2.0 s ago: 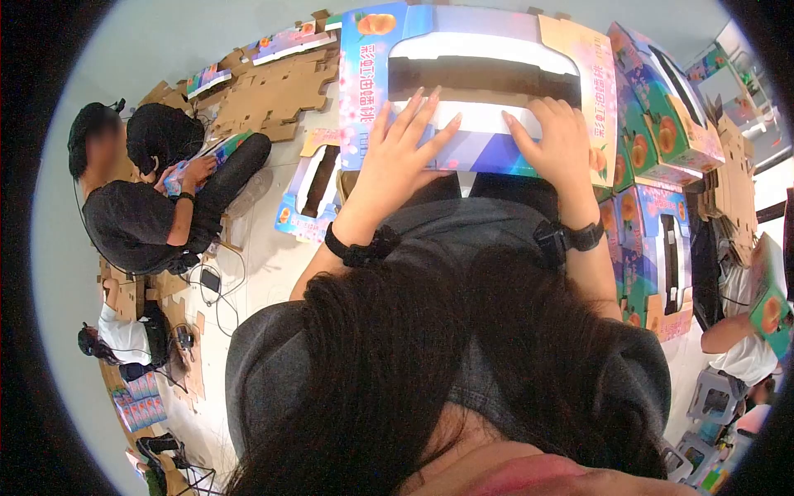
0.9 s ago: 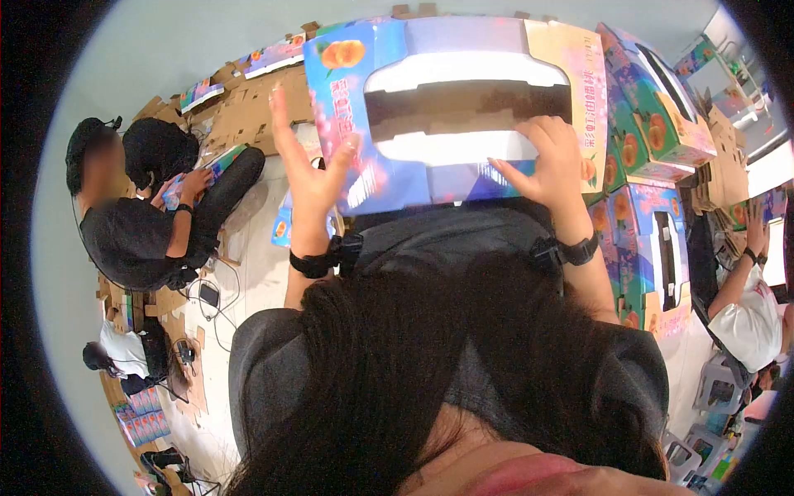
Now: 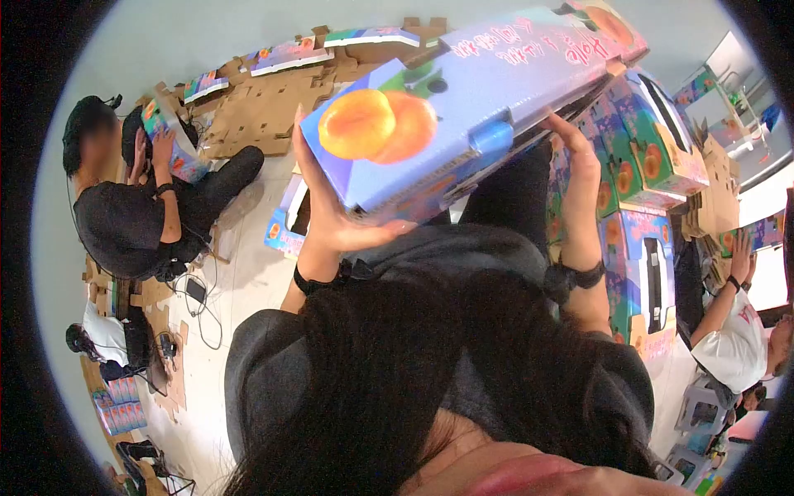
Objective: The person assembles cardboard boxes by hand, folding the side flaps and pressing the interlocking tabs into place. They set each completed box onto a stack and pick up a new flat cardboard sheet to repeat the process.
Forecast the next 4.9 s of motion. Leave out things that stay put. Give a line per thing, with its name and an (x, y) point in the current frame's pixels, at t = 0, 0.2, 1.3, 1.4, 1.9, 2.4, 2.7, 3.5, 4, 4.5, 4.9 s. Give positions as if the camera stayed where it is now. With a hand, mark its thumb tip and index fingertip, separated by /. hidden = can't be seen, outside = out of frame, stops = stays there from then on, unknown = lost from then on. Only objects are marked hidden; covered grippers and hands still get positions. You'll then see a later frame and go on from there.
colorful peach-print cardboard box: (465, 114) (503, 132) (739, 222) (737, 250) (664, 287) (663, 274) (667, 290) stops
colorful peach-print cardboard box: (290, 213) (290, 213) (290, 213) (290, 213) (290, 213) (290, 213) (290, 213) (322, 189) (327, 168) (331, 74) (452, 27)
left hand: (410, 224)/(299, 114) (427, 230)/(338, 132) (428, 202)/(387, 122) (428, 200)/(391, 122) (424, 187)/(414, 124) (426, 188)/(426, 142) (379, 158)/(361, 144) (331, 241)/(308, 217) (339, 218)/(310, 197) (331, 159)/(302, 141) (381, 179)/(361, 142)
right hand: (576, 143)/(550, 116) (605, 152)/(550, 114) (704, 305)/(765, 313) (696, 317)/(755, 311) (659, 322)/(689, 281) (644, 266)/(663, 226) (559, 200)/(567, 196) (528, 179)/(541, 182) (526, 178)/(539, 181) (523, 193)/(531, 195) (574, 198)/(585, 202)

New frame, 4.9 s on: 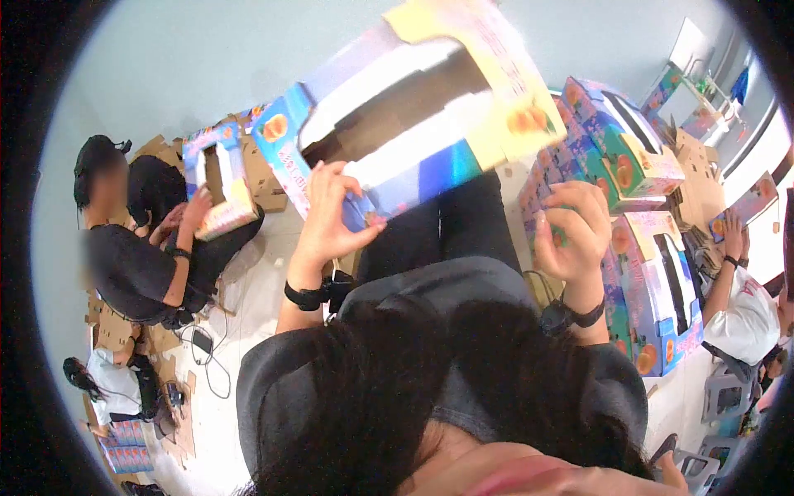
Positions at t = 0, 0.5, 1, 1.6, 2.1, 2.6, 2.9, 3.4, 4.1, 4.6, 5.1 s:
colorful peach-print cardboard box: (403, 114) (439, 158) (452, 165) (438, 187) (447, 174) (439, 177) (436, 181) (442, 189) (447, 166) (432, 72) (502, 132)
left hand: (375, 223)/(356, 192) (427, 232)/(407, 212) (458, 217)/(444, 183) (454, 256)/(445, 222) (445, 267)/(461, 221) (408, 222)/(426, 173) (407, 233)/(419, 179) (406, 247)/(423, 195) (434, 278)/(472, 273) (430, 259)/(455, 241) (404, 245)/(362, 159)
right hand: (537, 215)/(546, 215) (473, 195)/(488, 171) (486, 220)/(496, 197) (559, 176)/(563, 151) (582, 146)/(581, 137) (592, 168)/(588, 152) (573, 189)/(588, 160) (550, 252)/(574, 161) (544, 183)/(534, 96) (540, 112)/(572, 46) (535, 188)/(536, 168)

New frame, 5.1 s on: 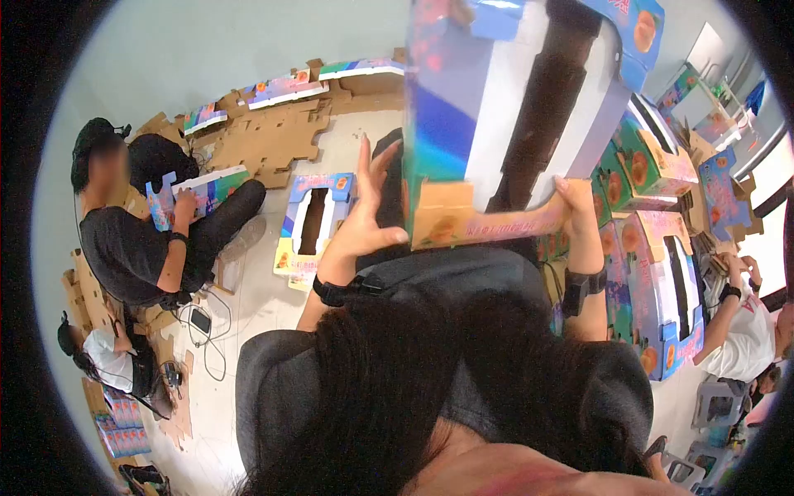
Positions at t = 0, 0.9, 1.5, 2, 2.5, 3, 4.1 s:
colorful peach-print cardboard box: (521, 118) (522, 140) (566, 158) (589, 166) (616, 153) (515, 119) (455, 125)
left hand: (413, 234)/(370, 139) (436, 254)/(415, 171) (447, 270)/(427, 169) (448, 248)/(430, 164) (432, 229)/(397, 151) (431, 233)/(405, 167) (367, 192)/(351, 158)
right hand: (553, 179)/(554, 158) (645, 221)/(623, 159) (672, 223)/(654, 180) (693, 229)/(692, 190) (714, 245)/(713, 197) (628, 181)/(609, 153) (550, 201)/(559, 183)

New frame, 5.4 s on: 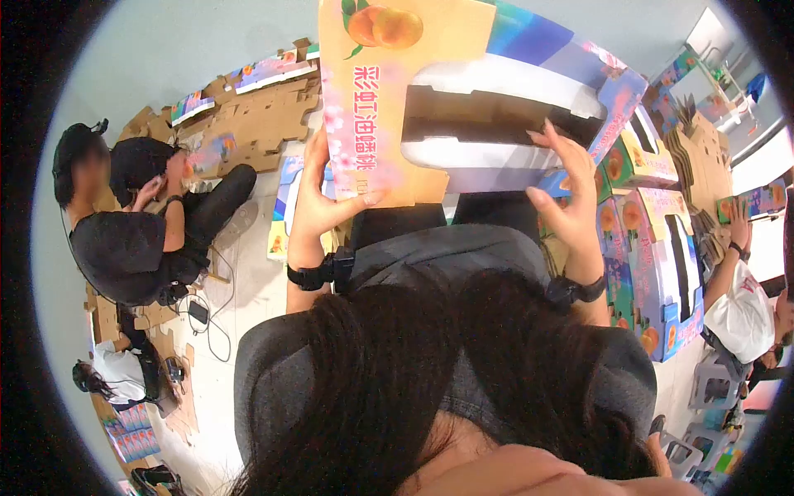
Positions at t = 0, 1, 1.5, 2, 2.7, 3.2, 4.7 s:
colorful peach-print cardboard box: (471, 105) (508, 156) (566, 152) (673, 74) (635, 111) (630, 102) (638, 102)
colorful peach-print cardboard box: (285, 208) (285, 208) (285, 208) (285, 208) (285, 208) (285, 208) (329, 70)
left hand: (377, 198)/(330, 125) (394, 194)/(352, 122) (420, 209)/(374, 124) (402, 186)/(367, 120) (399, 165)/(384, 126) (403, 157)/(386, 118) (340, 151)/(315, 138)
right hand: (523, 193)/(552, 122) (623, 161)/(575, 135) (647, 147)/(618, 121) (645, 75)/(662, 32) (629, 104)/(633, 88) (583, 86)/(584, 60) (517, 109)/(506, 106)

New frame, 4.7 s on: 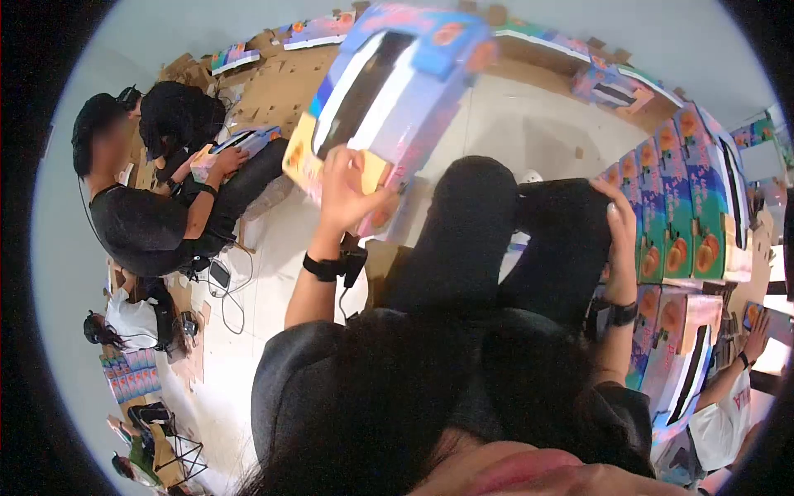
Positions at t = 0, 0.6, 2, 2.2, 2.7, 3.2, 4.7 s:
colorful peach-print cardboard box: (385, 112) (543, 237) (541, 285) (564, 287) (547, 309) (540, 276) (536, 263)
left hand: (389, 190)/(359, 169) (453, 309)/(454, 280) (495, 347)/(512, 336) (509, 337)/(528, 317) (500, 380)/(511, 373) (469, 289)/(503, 269) (457, 250)/(493, 197)
right hand: (611, 205)/(598, 187) (601, 310)/(625, 297) (685, 352)/(700, 332) (695, 342)/(706, 324) (663, 367)/(687, 348) (643, 331)/(669, 318) (649, 317)/(670, 304)

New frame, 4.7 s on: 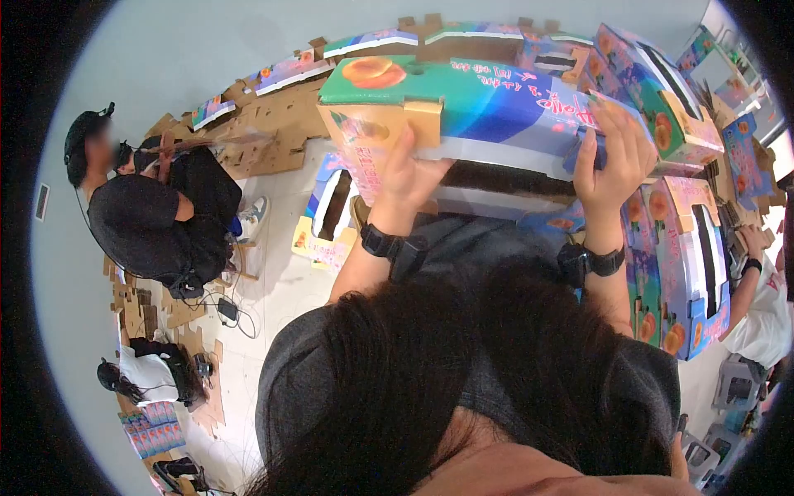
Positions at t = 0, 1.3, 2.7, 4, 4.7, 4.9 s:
colorful peach-print cardboard box: (478, 139) (473, 141) (475, 139) (472, 118) (479, 119) (481, 121)
left hand: (402, 124)/(425, 97) (409, 131)/(432, 105) (410, 118)/(435, 103) (480, 123)/(470, 124) (476, 152)/(475, 142) (478, 171)/(483, 141)
right hand: (586, 128)/(594, 107) (591, 122)/(593, 103) (582, 110)/(587, 97) (498, 135)/(516, 130) (498, 197)/(516, 137) (508, 191)/(517, 141)

